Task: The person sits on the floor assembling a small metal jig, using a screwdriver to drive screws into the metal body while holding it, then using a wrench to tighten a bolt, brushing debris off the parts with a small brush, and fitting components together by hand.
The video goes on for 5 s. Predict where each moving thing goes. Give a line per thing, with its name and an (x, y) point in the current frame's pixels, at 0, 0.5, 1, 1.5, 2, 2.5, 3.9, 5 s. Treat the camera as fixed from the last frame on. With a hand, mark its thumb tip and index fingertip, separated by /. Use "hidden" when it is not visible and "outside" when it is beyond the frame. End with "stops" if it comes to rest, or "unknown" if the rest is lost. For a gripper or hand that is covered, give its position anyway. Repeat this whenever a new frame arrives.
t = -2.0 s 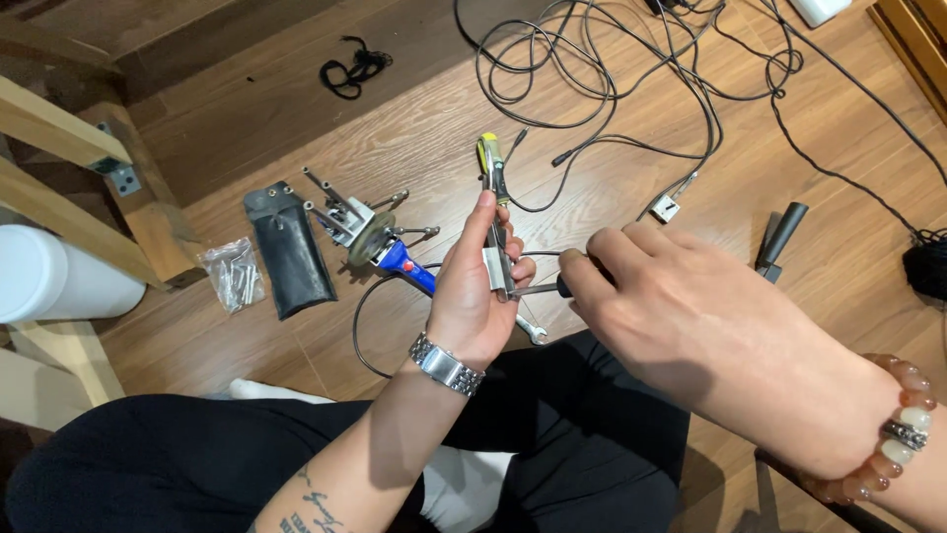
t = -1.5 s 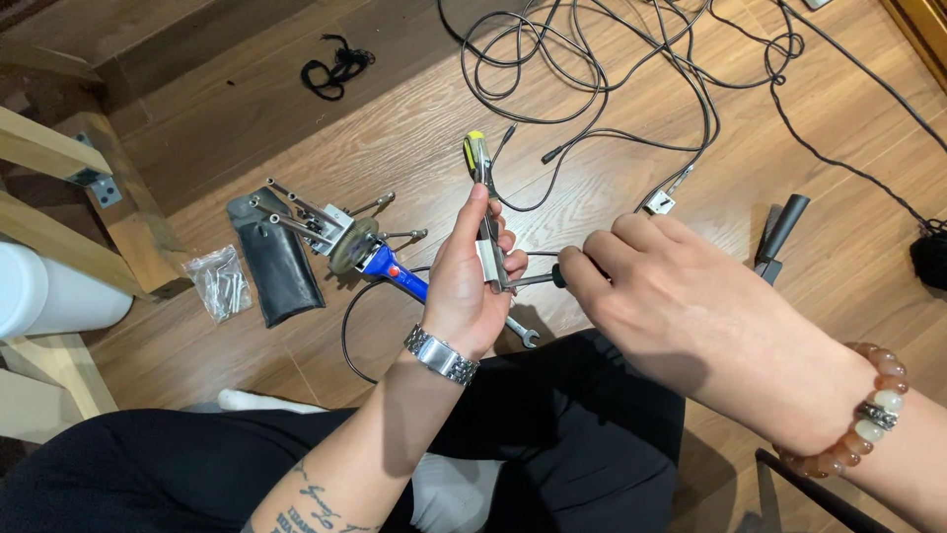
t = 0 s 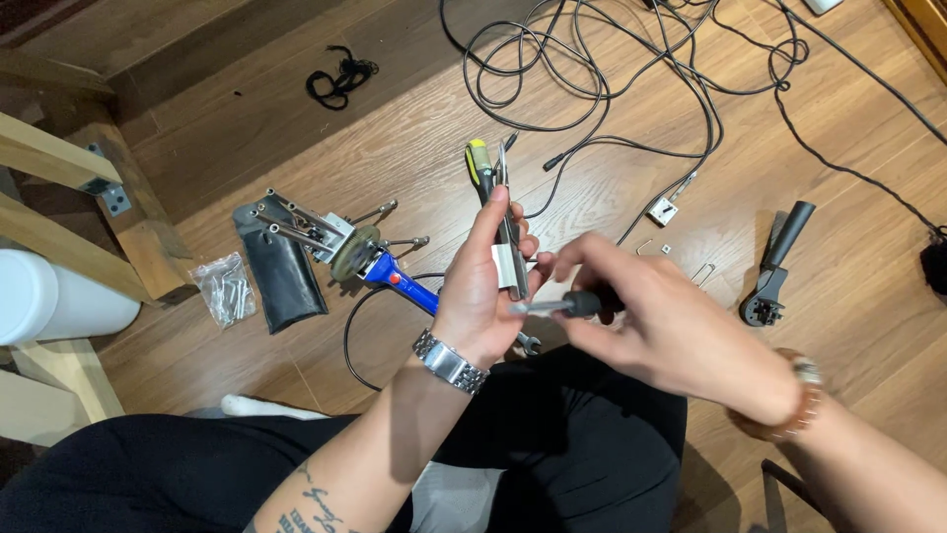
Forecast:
black-handled nut driver: (577, 303) (600, 293) (583, 290) (577, 300) (570, 292) (565, 293) (572, 296) (575, 305)
left hand: (499, 187)/(516, 215) (494, 185)/(505, 211) (495, 186)/(510, 211) (493, 192)/(504, 216) (488, 191)/(500, 215) stops
right hand: (555, 326)/(559, 286) (612, 320)/(607, 288) (607, 318)/(586, 285) (596, 324)/(587, 289) (582, 318)/(615, 322) (601, 306)/(601, 299) (585, 318)/(596, 311) (583, 324)/(577, 309)

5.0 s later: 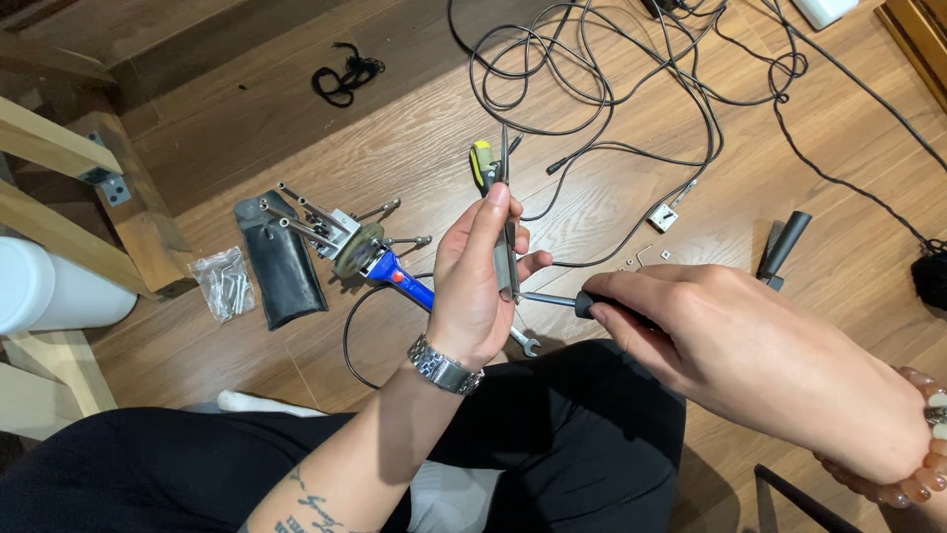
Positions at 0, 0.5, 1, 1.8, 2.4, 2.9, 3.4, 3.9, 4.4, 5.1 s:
black-handled nut driver: (587, 305) (592, 305) (589, 306) (580, 292) (564, 298) (571, 293) (568, 287) (544, 290) (586, 289) (570, 306)
right hand: (596, 324)/(589, 309) (594, 330)/(570, 290) (591, 338)/(569, 287) (583, 320)/(604, 296) (646, 320)/(592, 304) (583, 314)/(579, 281) (587, 301)/(593, 294) (624, 305)/(583, 296) (568, 312)/(581, 284) (540, 314)/(530, 284)

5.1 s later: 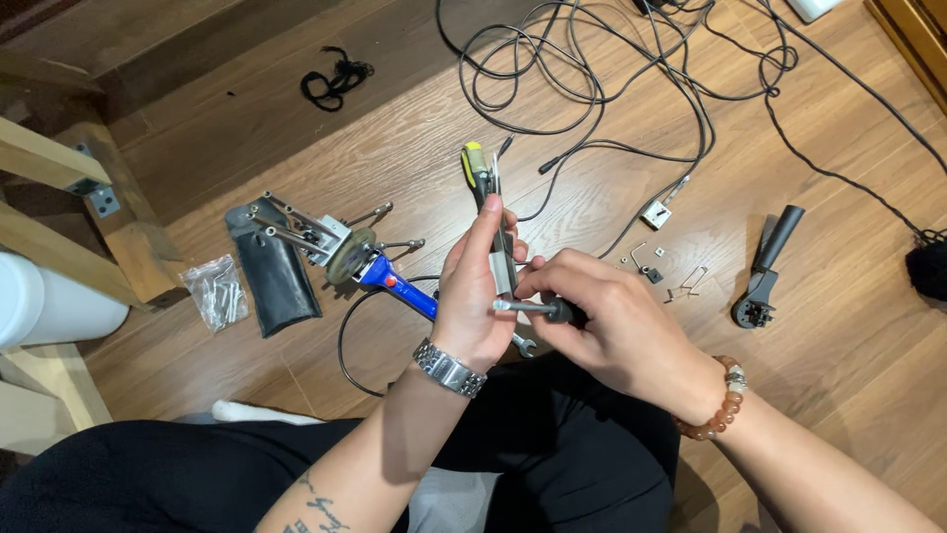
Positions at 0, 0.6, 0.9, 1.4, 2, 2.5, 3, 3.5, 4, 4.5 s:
black-handled nut driver: (559, 309) (613, 290) (631, 276) (660, 273) (599, 287) (639, 262) (603, 251) (623, 242) (662, 247) (702, 305)
metal slider bar with block: (502, 266) (525, 269) (530, 264) (527, 269) (534, 262) (558, 261) (548, 262) (537, 254) (483, 250) (411, 237)
thin metal scissor blade: (502, 227) (534, 240) (536, 236) (527, 242) (533, 237) (557, 234) (555, 238) (583, 227) (627, 239) (687, 283)
small metal spring: hidden hidden hidden (562, 250) (575, 241) (584, 241) (559, 238) (536, 236) (515, 234) (443, 216)
left hand: (491, 197)/(511, 225) (533, 207)/(547, 228) (535, 204)/(549, 223) (523, 213)/(545, 236) (523, 210)/(547, 228) (545, 210)/(573, 215) (540, 213)/(572, 212) (528, 208)/(558, 203) (472, 205)/(501, 201) (394, 190)/(422, 196)
right hand: (529, 319)/(519, 288) (574, 302)/(576, 290) (591, 284)/(596, 273) (624, 269)/(631, 261) (584, 295)/(580, 287) (600, 254)/(602, 248) (560, 248)/(562, 248) (589, 232)/(585, 237) (630, 238)/(626, 233) (684, 285)/(684, 290)

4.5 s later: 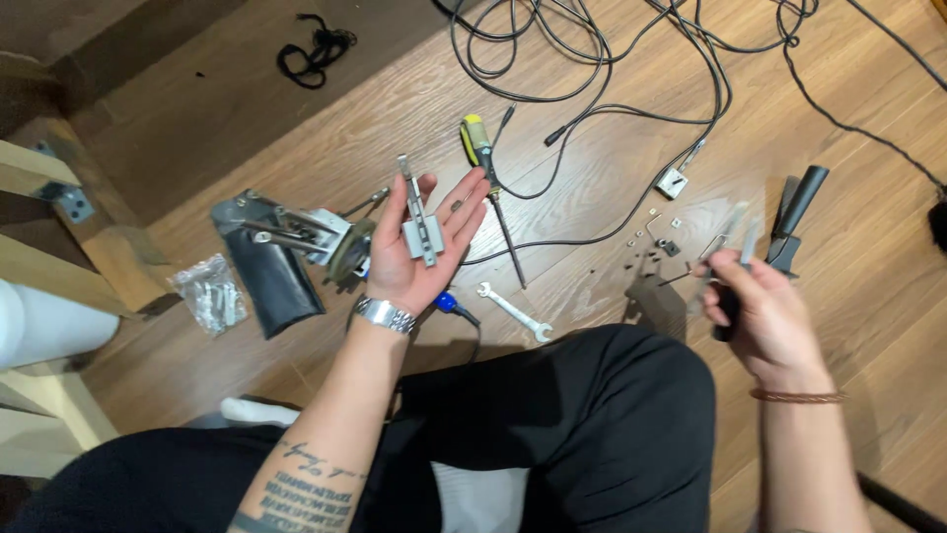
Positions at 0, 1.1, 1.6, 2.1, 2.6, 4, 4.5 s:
black-handled nut driver: (735, 281) (667, 327) (729, 336) outside (692, 259) (462, 323) (429, 327)
metal slider bar with block: (422, 230) (388, 251) (342, 390) (318, 389) (319, 344) (372, 274) (335, 270)
thin metal scissor blade: (718, 259) (642, 319) (703, 348) (904, 310) (654, 279) (561, 295) (561, 295)
small metal spring: (456, 204) (424, 228) (395, 360) (367, 368) (363, 330) (421, 254) (388, 244)
left hand: (400, 179)/(431, 184) (363, 197)/(393, 209) (302, 322)/(351, 340) (270, 334)/(324, 338) (288, 273)/(331, 294) (352, 219)/(382, 243) (303, 215)/(333, 236)
right hand: (715, 260)/(715, 266) (636, 329)/(641, 324) (694, 339)/(690, 335) (906, 279)/(882, 306) (653, 274)/(655, 279) (439, 322)/(447, 305) (405, 327)/(419, 324)

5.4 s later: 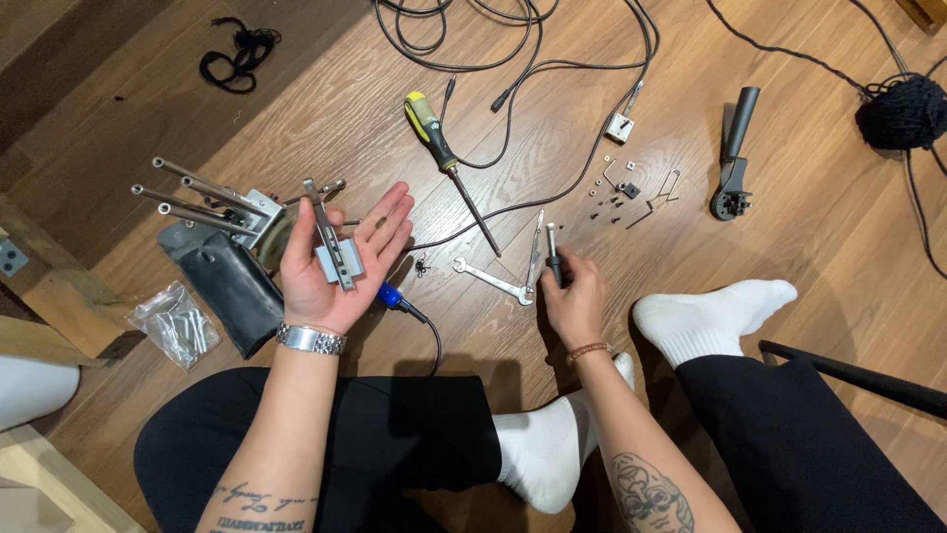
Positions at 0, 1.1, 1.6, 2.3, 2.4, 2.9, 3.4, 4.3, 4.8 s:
metal slider bar with block: (337, 255) (370, 252) (435, 252) (455, 259) (453, 259) (439, 257) (445, 264) (454, 261) (469, 264)
thin metal scissor blade: (534, 252) (534, 252) (534, 252) (534, 252) (534, 252) (534, 252) (534, 252) (504, 238) (502, 245)
small metal spring: (380, 222) (414, 226) (480, 226) hidden hidden hidden hidden hidden hidden
left hand: (303, 202)/(335, 215) (343, 203)/(374, 219) (412, 199)/(441, 214) (443, 205)/(475, 220) (440, 204)/(472, 219) (424, 206)/(456, 219) (431, 219)/(465, 241) (495, 258)/(487, 255) (499, 269)/(498, 261)
right hand: (547, 274)/(556, 251) (575, 212)/(572, 202) (565, 223)/(570, 211) (497, 239)/(495, 235) (506, 234)/(502, 231) (582, 218)/(580, 197) (581, 254)/(573, 247) (500, 268)/(502, 276) (506, 263)/(502, 262)

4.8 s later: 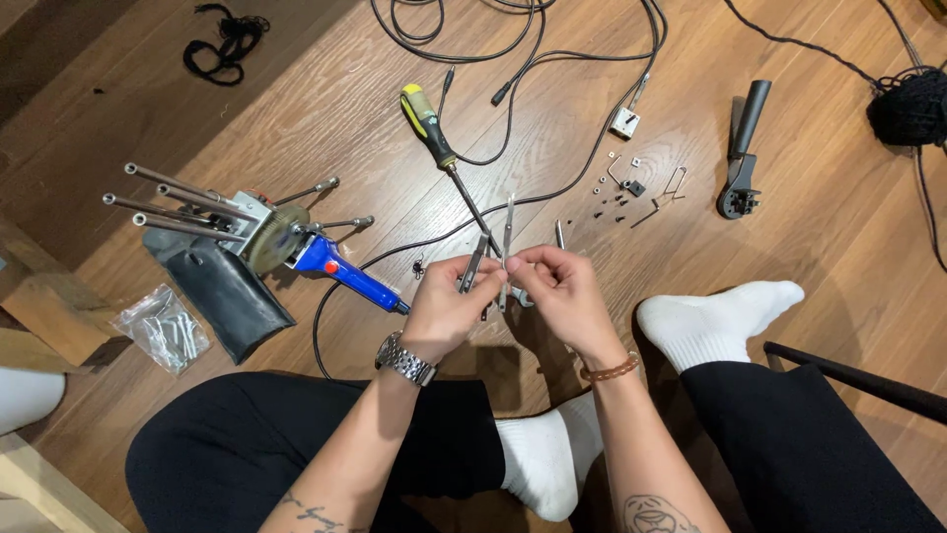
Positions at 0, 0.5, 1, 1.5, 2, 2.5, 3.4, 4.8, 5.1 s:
metal slider bar with block: (472, 268) (477, 269) (484, 277) (484, 285) (479, 283) (489, 290) (466, 281) (476, 287) (475, 289)
thin metal scissor blade: (506, 249) (539, 245) (555, 237) (544, 236) (535, 229) stops
left hand: (502, 274)/(502, 264) (515, 280)/(517, 279) (529, 293)/(530, 291) (527, 285)/(525, 282) (521, 282)/(521, 282) (507, 284)/(514, 300) (514, 271)/(515, 271) (529, 283)/(526, 283) (522, 280)/(525, 279)
right hand: (510, 268)/(506, 266) (529, 257)/(526, 264) (535, 268)/(520, 264) (524, 264)/(513, 264) (515, 259)/(514, 274) (514, 254)/(506, 265) (516, 254)/(520, 272) (532, 270)/(523, 272) (520, 264)/(509, 267)

